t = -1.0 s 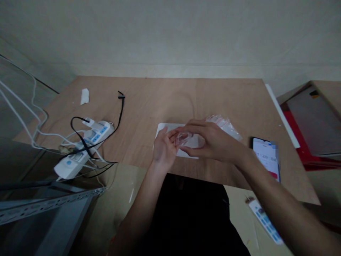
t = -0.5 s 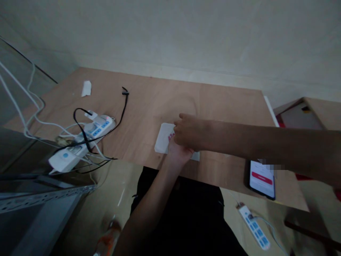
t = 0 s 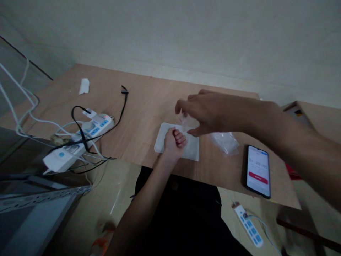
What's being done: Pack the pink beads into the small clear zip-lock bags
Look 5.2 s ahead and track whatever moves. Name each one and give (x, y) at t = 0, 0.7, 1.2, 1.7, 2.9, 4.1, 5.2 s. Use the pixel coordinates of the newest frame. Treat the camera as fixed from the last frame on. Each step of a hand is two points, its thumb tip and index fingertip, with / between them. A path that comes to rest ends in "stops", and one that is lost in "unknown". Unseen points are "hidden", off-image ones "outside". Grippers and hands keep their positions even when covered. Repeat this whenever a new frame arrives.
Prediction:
stack of clear zip-lock bags: (225, 142) (217, 134) (227, 122) (160, 124) (134, 127) (133, 130) (133, 130)
pile of pink beads: hidden hidden (182, 138) hidden (173, 136) stops
small clear zip-lock bag: (188, 122) (211, 128) hidden hidden hidden hidden hidden
small clear zip-lock bag: hidden hidden hidden hidden hidden (158, 167) (167, 146)
right hand: (182, 125)/(184, 115) (204, 134)/(223, 125) (225, 125)/(219, 118) (166, 117)/(167, 110) (177, 138)/(172, 133) (185, 144)/(181, 141) (186, 141)/(183, 143)

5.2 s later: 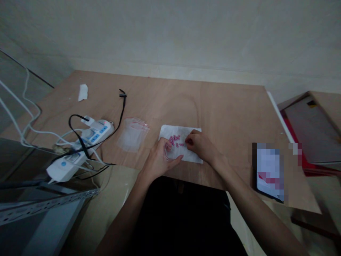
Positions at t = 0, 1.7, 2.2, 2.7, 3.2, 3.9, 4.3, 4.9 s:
small clear zip-lock bag: (168, 150) (169, 157) (175, 151) (180, 163) (189, 171) (200, 167) (197, 157) (193, 162)
left hand: (181, 155)/(171, 148) (183, 163)/(171, 153) (193, 162)/(176, 147) (188, 170)/(180, 154) (179, 163)/(178, 171) (191, 160)/(190, 160) (197, 150)/(193, 157) (195, 162)/(197, 163)
right hand: (189, 143)/(186, 145) (193, 146)/(187, 146) (177, 160)/(169, 156) (190, 169)/(188, 172) (200, 165)/(206, 146) (218, 159)/(211, 162) (203, 150)/(199, 151) (197, 163)/(195, 164)

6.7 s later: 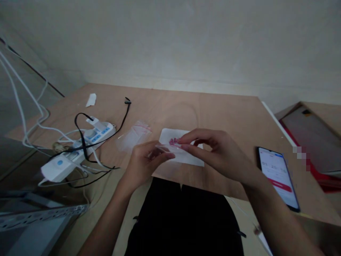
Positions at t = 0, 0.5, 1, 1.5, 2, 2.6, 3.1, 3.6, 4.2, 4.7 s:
small clear zip-lock bag: (169, 149) (181, 169) (164, 166) (169, 166) (195, 164) (203, 178) (197, 172) (196, 178) (195, 186) hidden
left hand: (174, 153)/(172, 157) (193, 165)/(185, 155) (178, 163)/(171, 159) (180, 168)/(170, 158) (214, 176)/(198, 153) (199, 161)/(197, 165) (190, 165)/(190, 169) (193, 168)/(193, 173) (196, 169)/(193, 174) (144, 134)/(134, 126)
right hand: (183, 147)/(179, 147) (188, 166)/(184, 159) (187, 145)/(183, 143) (183, 145)/(179, 144) (201, 175)/(198, 176) (216, 165)/(214, 166) (210, 167)/(211, 156) (198, 172)/(196, 170) (199, 169)/(190, 168) unknown

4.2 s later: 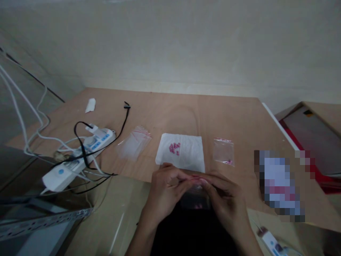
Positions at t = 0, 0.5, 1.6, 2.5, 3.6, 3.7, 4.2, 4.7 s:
small clear zip-lock bag: (195, 195) hidden (223, 150) stops
small clear zip-lock bag: hidden hidden (164, 184) (165, 174) (167, 173) (168, 173) (180, 172) (185, 176)
left hand: (196, 178)/(192, 183) (143, 140)/(133, 131) (169, 185)/(169, 172) (174, 175)/(167, 166) (179, 177)/(169, 163) (183, 179)/(170, 163) (173, 166)/(173, 166) (179, 169)/(176, 172)

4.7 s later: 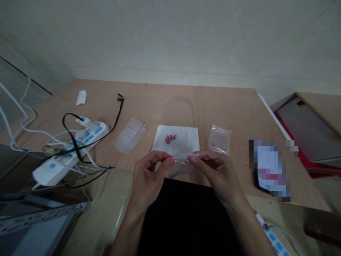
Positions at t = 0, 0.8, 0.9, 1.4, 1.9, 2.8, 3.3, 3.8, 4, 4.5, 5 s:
small clear zip-lock bag: (181, 164) (178, 171) (179, 174) (183, 173) (213, 138) stops
small clear zip-lock bag: hidden hidden hidden hidden hidden (148, 152) (159, 158) (151, 158) (148, 156) (158, 152) (160, 154)
left hand: (175, 158)/(171, 162) (180, 168)/(180, 170) (180, 169)/(180, 171) (164, 158)/(169, 161) unknown
right hand: (189, 158)/(189, 160) (181, 169)/(181, 169) (181, 170)/(181, 170) (195, 160)/(191, 160) (221, 123)/(222, 117) (176, 134)/(174, 136) (163, 156)/(158, 160) (176, 135)/(171, 135) (172, 136)/(170, 137) (167, 159)/(168, 163) (178, 150)/(181, 136)

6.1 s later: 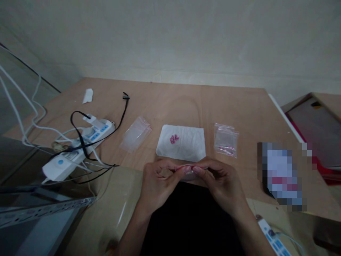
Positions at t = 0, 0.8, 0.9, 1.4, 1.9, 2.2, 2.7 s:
small clear zip-lock bag: (189, 173) (224, 139) (220, 138) stops
small clear zip-lock bag: hidden hidden (141, 124) (153, 130) (173, 151) (173, 173) (159, 182)
left hand: (188, 166)/(188, 171) (151, 127)/(142, 119) (151, 128)/(139, 115) (167, 137)/(156, 117) (182, 159)/(177, 131) (180, 176)/(179, 159) (173, 184)/(165, 173)
right hand: (193, 167)/(189, 171) (229, 126)/(233, 117) (214, 129)/(210, 124) (177, 130)/(174, 132) (174, 154)/(171, 149) (170, 179)/(169, 171) (176, 137)/(171, 139)

